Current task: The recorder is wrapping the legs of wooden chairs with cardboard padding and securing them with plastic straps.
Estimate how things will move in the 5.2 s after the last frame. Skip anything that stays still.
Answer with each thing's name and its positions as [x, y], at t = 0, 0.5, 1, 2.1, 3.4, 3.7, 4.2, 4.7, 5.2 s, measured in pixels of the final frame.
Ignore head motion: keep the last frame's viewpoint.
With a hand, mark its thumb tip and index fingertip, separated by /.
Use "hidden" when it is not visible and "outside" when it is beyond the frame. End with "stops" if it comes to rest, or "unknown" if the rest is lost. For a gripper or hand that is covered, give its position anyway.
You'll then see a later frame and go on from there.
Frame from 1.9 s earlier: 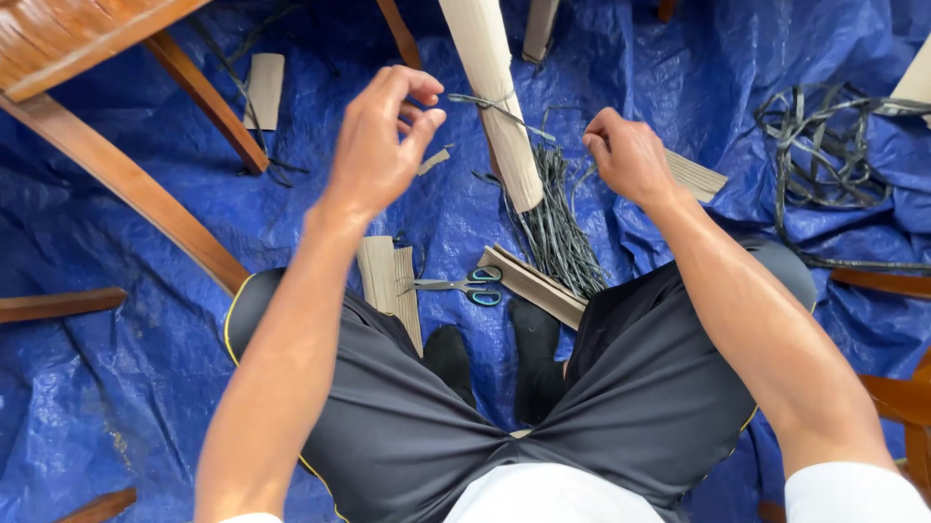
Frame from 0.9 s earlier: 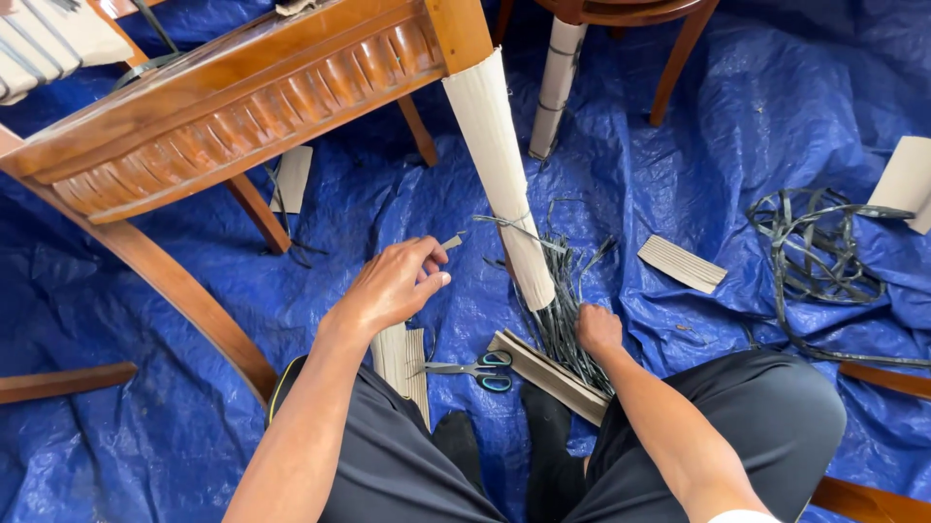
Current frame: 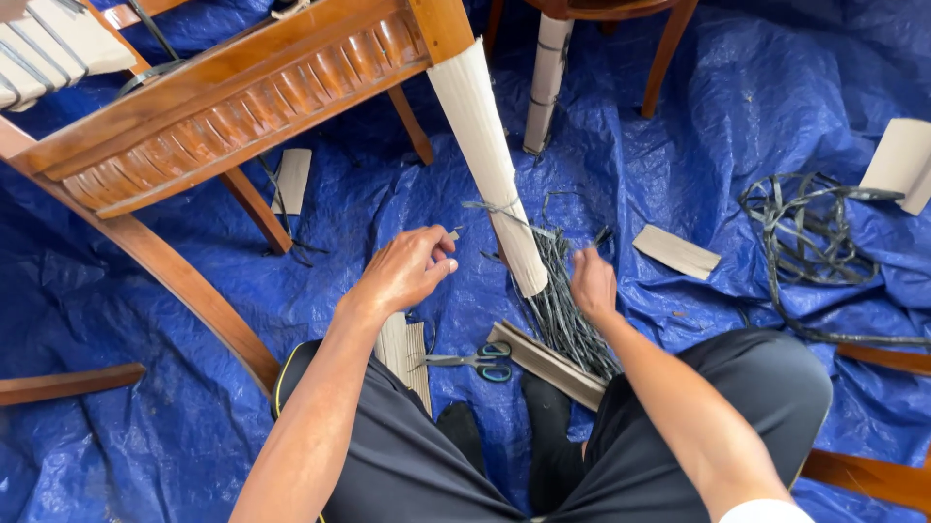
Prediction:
dark grey plastic strap: [594, 244] [496, 133] [508, 147] [495, 149] [479, 156] [476, 150] [472, 152] [487, 143] [471, 144]
left hand: [451, 264]/[445, 249] [441, 148]/[443, 131] [448, 159]/[450, 160] [455, 180]/[444, 183] [459, 151]/[466, 140] [472, 154]/[466, 158] [464, 147]/[475, 159] [431, 142]/[444, 154] [423, 143]/[437, 155]
right hand: [577, 251]/[579, 260] [517, 135]/[510, 147] [516, 130]/[516, 132] [513, 150]/[493, 141] [485, 157]/[481, 155] [487, 163]/[484, 153] [482, 166]/[483, 157] [513, 140]/[515, 140] [496, 124]/[497, 133]

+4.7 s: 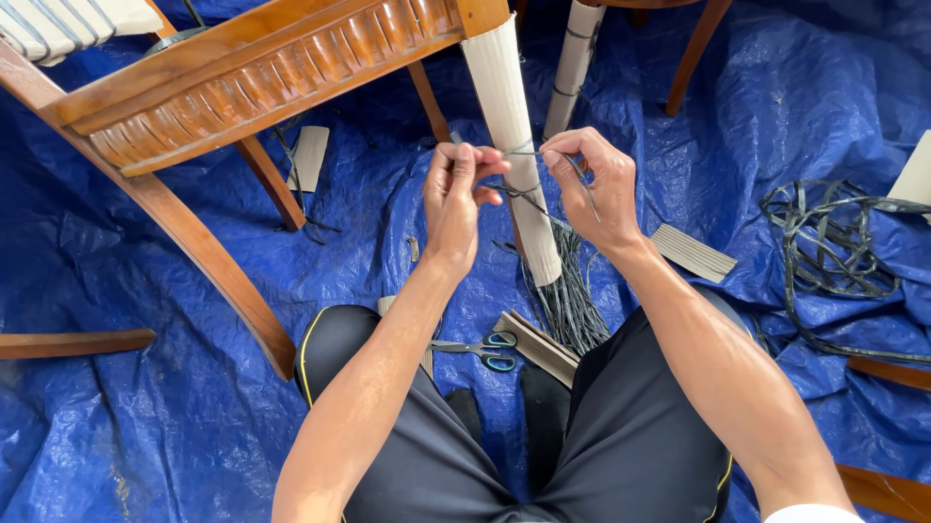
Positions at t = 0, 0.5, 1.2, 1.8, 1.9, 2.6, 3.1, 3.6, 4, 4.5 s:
dark grey plastic strap: [521, 153] [503, 152] [502, 136] [513, 151] [511, 153] [510, 154] [508, 149] [512, 148] stops
left hand: [463, 147]/[475, 159] [454, 146]/[466, 158] [502, 129]/[495, 126] [501, 164]/[498, 160] [496, 152]/[497, 144] [504, 159]/[497, 151] [500, 161]/[497, 151] [505, 152]/[503, 141] [492, 156]/[485, 149] [477, 147]/[467, 143]
right hand: [548, 152]/[551, 152] [534, 135]/[533, 144] [505, 151]/[507, 136] [518, 150]/[523, 147] [518, 151]/[522, 149] [521, 162]/[517, 150] [513, 149]/[522, 138] [514, 150]/[526, 139] [524, 151]/[534, 143] [538, 150]/[548, 147]

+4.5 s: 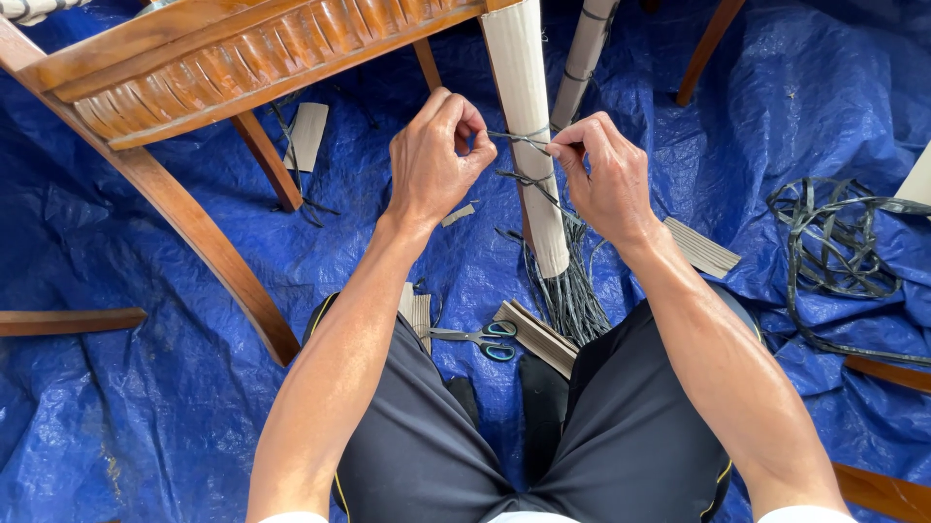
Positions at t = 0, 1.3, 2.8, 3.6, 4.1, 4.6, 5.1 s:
dark grey plastic strap: [525, 138] [490, 132] stops
dark grey plastic strap: hidden hidden [524, 109] [517, 66] [520, 68] [489, 76] [495, 86]
left hand: [487, 140]/[476, 136] [458, 152]/[454, 135] [457, 123]/[455, 66] [431, 95]/[426, 106] [431, 110]/[422, 127] [484, 120]/[478, 120] [488, 81]/[487, 84]
right hand: [551, 146]/[562, 143] [577, 295]/[579, 291] [531, 103]/[533, 107] [561, 93]/[541, 61] [544, 64]/[532, 63] [511, 84]/[506, 66] [501, 108]/[503, 106]

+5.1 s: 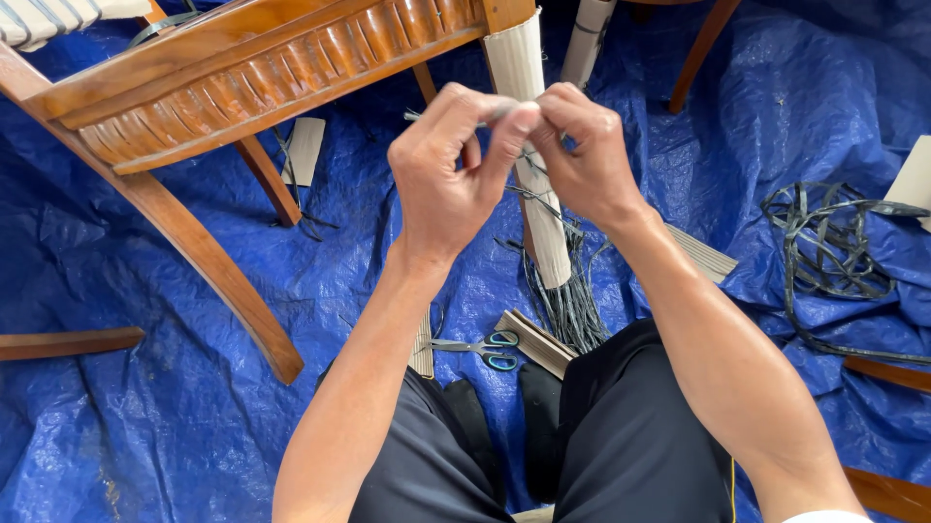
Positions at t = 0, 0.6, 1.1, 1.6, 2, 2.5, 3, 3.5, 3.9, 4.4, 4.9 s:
dark grey plastic strap: [521, 108] [512, 114] [512, 108] [515, 93] [509, 96] [512, 95] [517, 84] [510, 96] [511, 100] [506, 97] [510, 92]
left hand: [521, 106]/[518, 109] [499, 111]/[487, 117] [499, 100]/[506, 116] [438, 98]/[444, 100] [432, 102]/[439, 103] [441, 99]/[454, 104] [523, 95]/[521, 80] [497, 96]/[498, 79] [510, 107]/[507, 90] [502, 107]/[496, 95] [472, 104]/[436, 65]
right hand: [522, 127]/[524, 126] [522, 125]/[516, 111] [520, 118]/[518, 97] [580, 79]/[592, 94] [538, 98]/[541, 95] [541, 75]/[542, 86] [515, 110]/[511, 91] [521, 86]/[515, 86] [521, 79]/[535, 83] [514, 107]/[513, 88] [523, 93]/[526, 86]

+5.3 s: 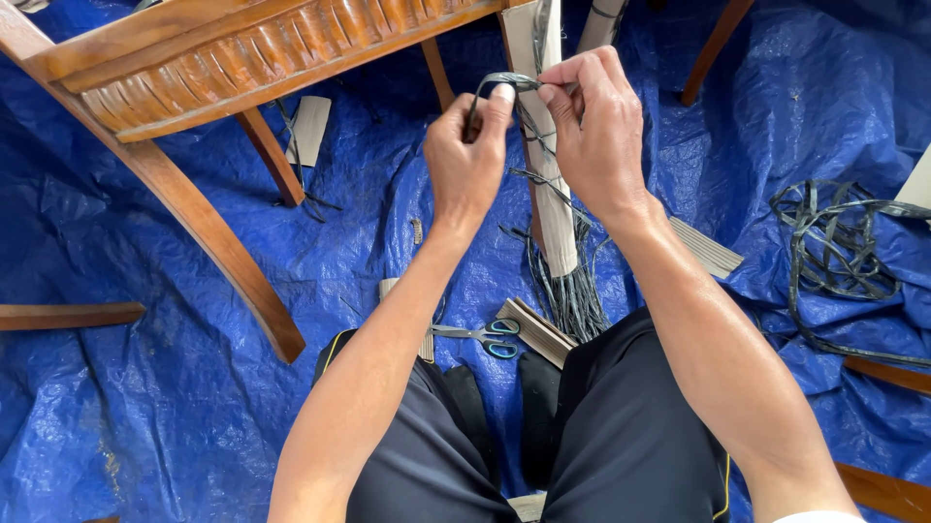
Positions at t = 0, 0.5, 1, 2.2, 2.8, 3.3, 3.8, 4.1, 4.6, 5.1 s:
dark grey plastic strap: [529, 83] [536, 92] [533, 96] [540, 109] [546, 91] [536, 100] [529, 101] [523, 106] [515, 123] [515, 123]
left hand: [504, 96]/[502, 131] [537, 108]/[526, 97] [536, 106]/[525, 104] [540, 114]/[525, 112] [522, 106]/[509, 93] [508, 114]/[501, 110] [483, 110]/[480, 101] [476, 105]/[474, 99] [468, 125]/[454, 106] [479, 121]/[467, 107]
right hand: [542, 84]/[550, 82] [545, 93]/[540, 95] [541, 93]/[539, 93] [538, 95]/[543, 99] [584, 64]/[580, 77] [583, 75]/[582, 103] [587, 85]/[583, 114] [586, 90]/[583, 120] [630, 205]/[630, 213] [604, 302]/[616, 300]

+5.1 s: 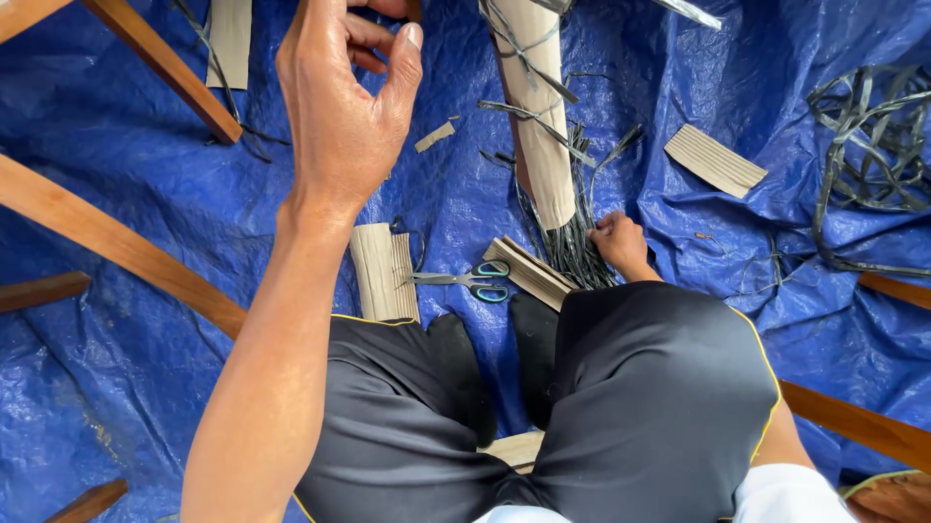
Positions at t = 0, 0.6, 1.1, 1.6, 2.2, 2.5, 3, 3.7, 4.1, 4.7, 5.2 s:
dark grey plastic strap: hidden [603, 198] outside outside outside outside outside [459, 1] outside outside outside
left hand: [416, 29]/[394, 7] [408, 20]/outside outside outside outside outside outside outside outside outside outside
right hand: [590, 230]/[602, 226] [611, 217]/[610, 216] outside outside outside outside outside outside [464, 5]/outside outside outside

